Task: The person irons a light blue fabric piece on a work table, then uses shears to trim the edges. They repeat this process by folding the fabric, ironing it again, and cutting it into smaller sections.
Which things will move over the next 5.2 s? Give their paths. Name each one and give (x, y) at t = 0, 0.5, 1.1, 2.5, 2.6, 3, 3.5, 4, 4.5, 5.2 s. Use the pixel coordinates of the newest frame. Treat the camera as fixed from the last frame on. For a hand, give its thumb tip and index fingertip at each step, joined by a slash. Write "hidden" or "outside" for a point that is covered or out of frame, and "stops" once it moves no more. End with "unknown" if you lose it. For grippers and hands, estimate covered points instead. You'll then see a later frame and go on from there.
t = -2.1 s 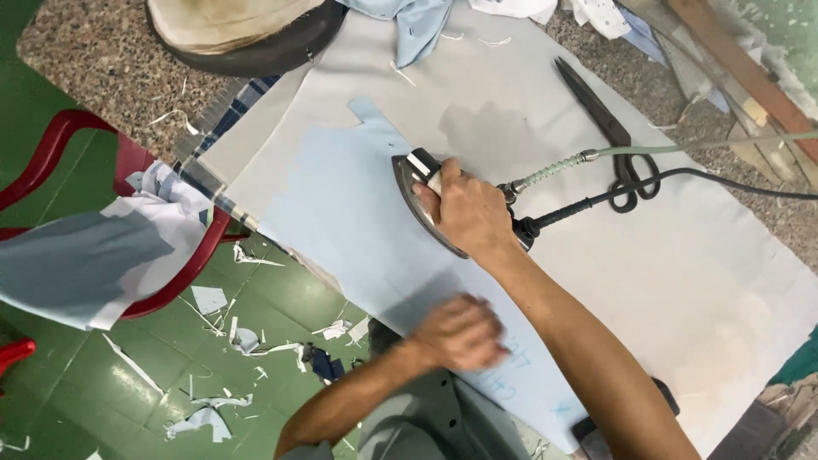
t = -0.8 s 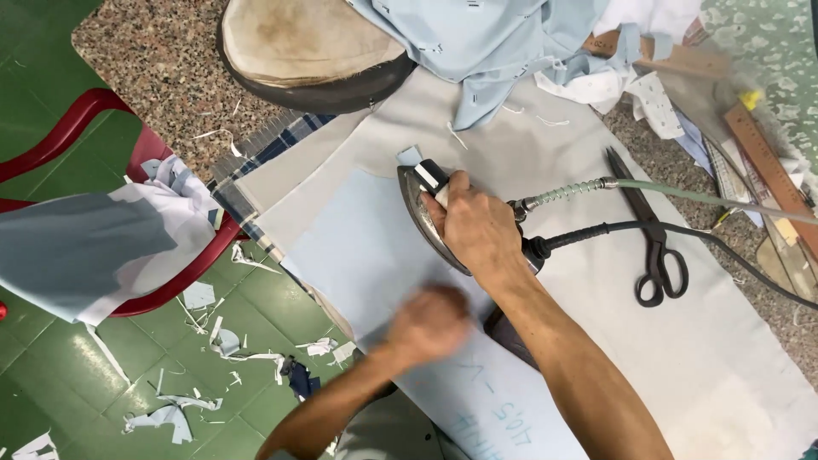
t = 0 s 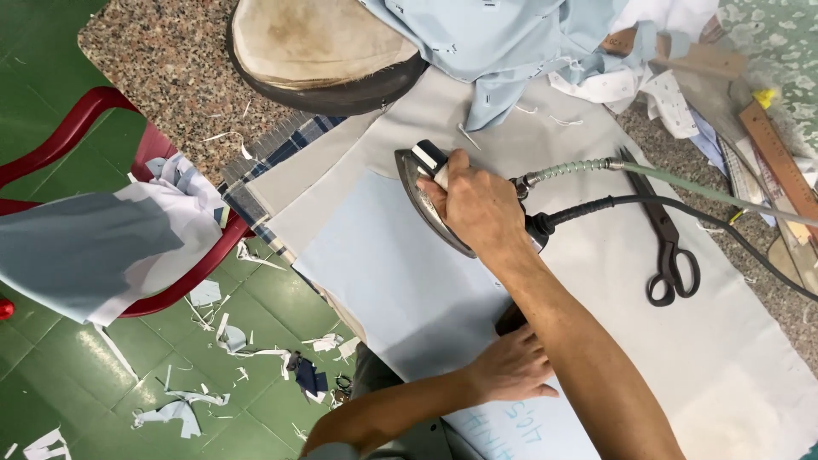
steam iron: (458, 204) (481, 181) (555, 190) (504, 401) (502, 401) (501, 405) (525, 432) outside (569, 394) (599, 447)
dark rectangular pressing block: (518, 326) (503, 291) (426, 182) (424, 184) (423, 184) (423, 190) (410, 220) (564, 395) (457, 228) (520, 315)
left hand: (563, 400)/(560, 357) (511, 314)/(532, 294) (429, 209)/(429, 169) (437, 213)/(431, 170) (436, 214)/(429, 169) (431, 215)/(430, 177) (417, 244)/(420, 213) (542, 405)/(589, 411) (441, 256)/(483, 228) (494, 335)/(546, 317)
right hand: (423, 181)/(458, 176) (444, 167)/(475, 151) (550, 157)/(581, 151) (490, 399)/(513, 403) (492, 396)/(513, 401) (493, 400)/(516, 401) (512, 435)/(537, 434) outside (553, 400)/(581, 396) (593, 455)/(613, 458)

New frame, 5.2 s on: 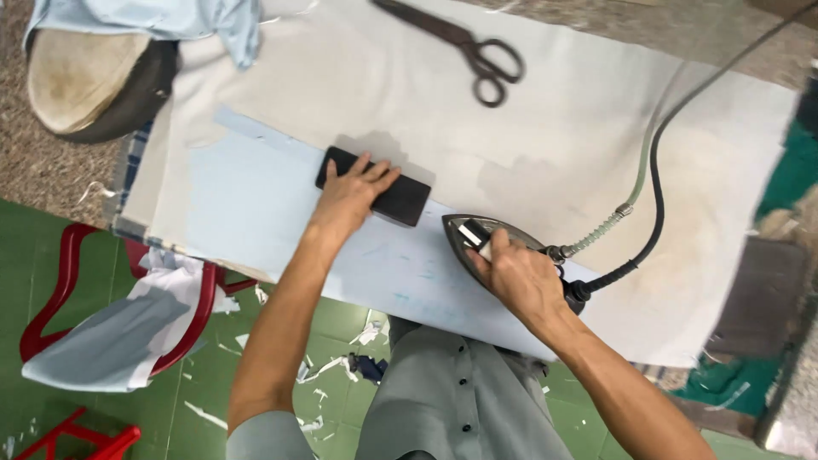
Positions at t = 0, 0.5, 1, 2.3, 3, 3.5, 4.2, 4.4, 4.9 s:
steam iron: (501, 256) (716, 336) (782, 325) stops
dark rectangular pressing block: (373, 187) (576, 268) (516, 207) (400, 163) (523, 210) (518, 158) (537, 92) stops
large black shears: (463, 41) (463, 41) (463, 41) (640, 263) (651, 370) (660, 371) outside outside (515, 191)
left hand: (363, 216)/(395, 174) (563, 279)/(601, 255) (501, 233)/(538, 196) (390, 186)/(417, 145) (503, 222)/(546, 194) (505, 186)/(537, 155) (669, 414)/(682, 408) (550, 331)/(563, 321) (437, 304)/(439, 290)
right hand: (469, 258)/(498, 253) (748, 318)/(767, 334) (751, 362)/outside (619, 319)/(629, 296) (654, 407)/(633, 404) (639, 415)/(641, 399) outside outside (520, 229)/(524, 198)

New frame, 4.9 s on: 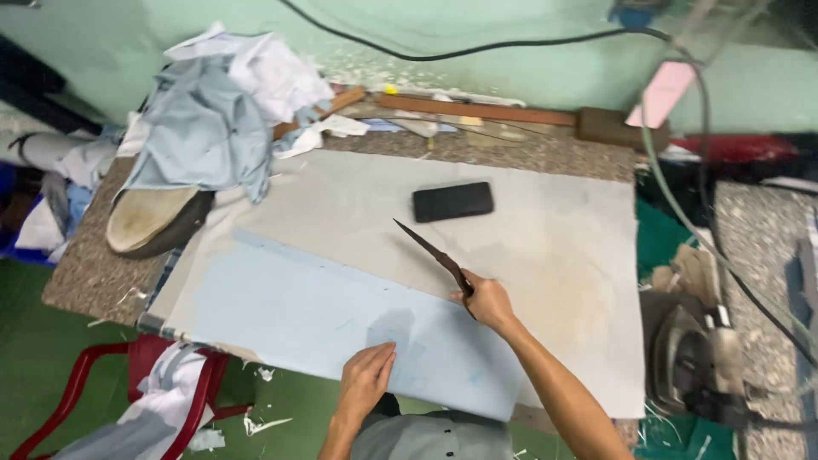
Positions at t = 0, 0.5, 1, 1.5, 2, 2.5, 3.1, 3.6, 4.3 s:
light blue fabric piece: (351, 326) (351, 326) (367, 330) (384, 371) outside (393, 332) (380, 325) (394, 340) (394, 340)
large black shears: (450, 266) (362, 175) stops
left hand: (392, 357)/(394, 346) (229, 262)/(233, 255) (258, 288)/(249, 286) (321, 410)/(321, 370) (265, 407)/(255, 396) (276, 247)/(276, 232) (273, 344)/(258, 323) (319, 333)/(307, 305) (422, 223)/(417, 192)
right hand: (457, 293)/(458, 271) (372, 207)/(369, 180) (264, 282)/(280, 289) (318, 457)/outside outside (577, 349)/(590, 333) (496, 399)/(508, 365) (484, 390)/(497, 353) outside

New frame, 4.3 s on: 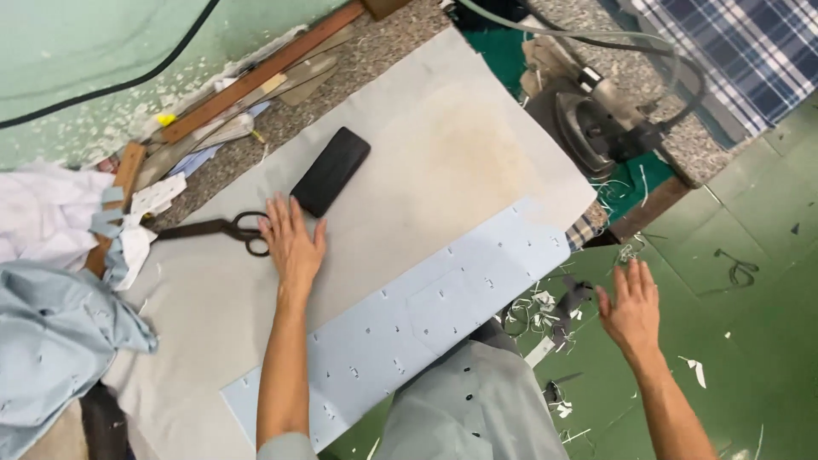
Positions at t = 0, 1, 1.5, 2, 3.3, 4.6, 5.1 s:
steam iron: (598, 125) (598, 125) (590, 119) (477, 176) (280, 357) (201, 410) (178, 430)
dark rectangular pressing block: (330, 171) (526, 219) (544, 207) (544, 207) hidden (322, 337) (322, 335)
left hand: (323, 221)/(292, 200) (554, 229)/(523, 217) (444, 292)/(413, 276) (244, 404)/(216, 401) (488, 223)/(474, 218) (318, 356)/(302, 342) (329, 353)/(304, 329)
right hand: (597, 287)/(615, 269) (614, 154)/(624, 104) (572, 88)/(581, 79) (483, 164)/(472, 138) (252, 386)/(244, 360) (178, 447)/(172, 420) outside/(149, 444)

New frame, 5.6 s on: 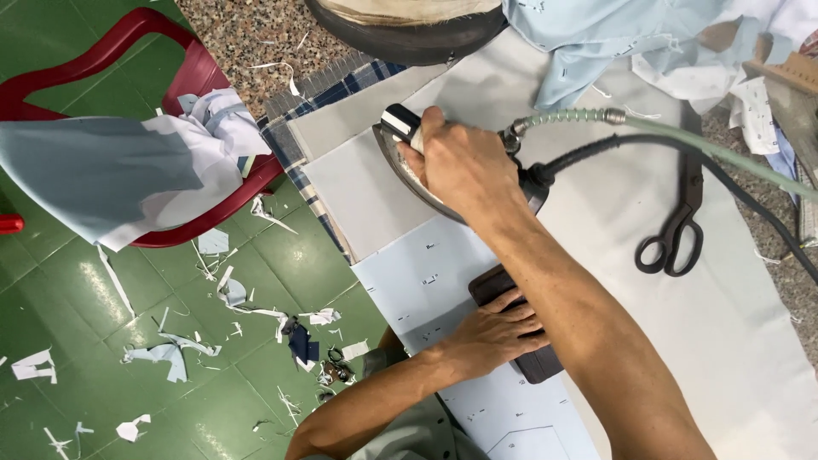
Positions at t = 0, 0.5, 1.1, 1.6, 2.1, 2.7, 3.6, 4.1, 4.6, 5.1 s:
steam iron: (447, 169) (562, 210) (545, 394) outside (583, 454) outside outside outside outside outside
dark rectangular pressing block: (516, 325) (450, 230) (435, 261) (435, 261) (435, 261) (435, 261) (442, 250) (543, 376) outside (623, 400)
left hand: (511, 339)/(555, 335) (461, 266)/(453, 216) outside outside outside outside (467, 295)/(450, 249) (521, 395)/(569, 397) outside (599, 404)/(645, 421)
right hand: (399, 145)/(437, 132) (552, 179)/(588, 171) (531, 403)/(559, 388) outside outside outside outside outside outside outside

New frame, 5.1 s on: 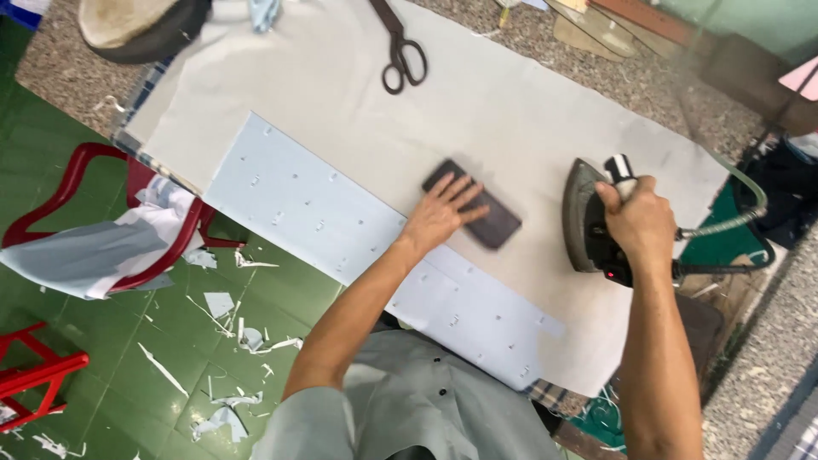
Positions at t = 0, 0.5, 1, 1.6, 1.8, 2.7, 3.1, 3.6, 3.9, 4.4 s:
light blue fabric piece: (377, 256) (377, 241) (289, 189) (234, 164) (229, 168) (167, 115) stops
dark rectangular pressing block: (472, 204) (440, 99) stops
large black shears: (394, 28) (394, 28) (394, 27) (373, 74) (400, 178) (366, 293) (333, 242) (338, 243) (435, 243) (480, 39)
left hand: (445, 214)/(488, 208) (269, 163)/(249, 135) (188, 135)/(160, 92) (266, 180)/(253, 142) (248, 164)/(215, 130) (343, 242)/(340, 244) (331, 240)/(330, 242) (331, 247)/(335, 241) (332, 253)/(336, 244) (296, 222)/(296, 211)
right hand: (601, 182)/(636, 196) (526, 232)/(576, 216) (398, 104)/(406, 50) (368, 125)/(399, 91) (395, 232)/(411, 218) (370, 336)/(373, 340) (332, 282)/(333, 288) (335, 283)/(336, 293) (417, 277)/(429, 273) (472, 71)/(484, 61)

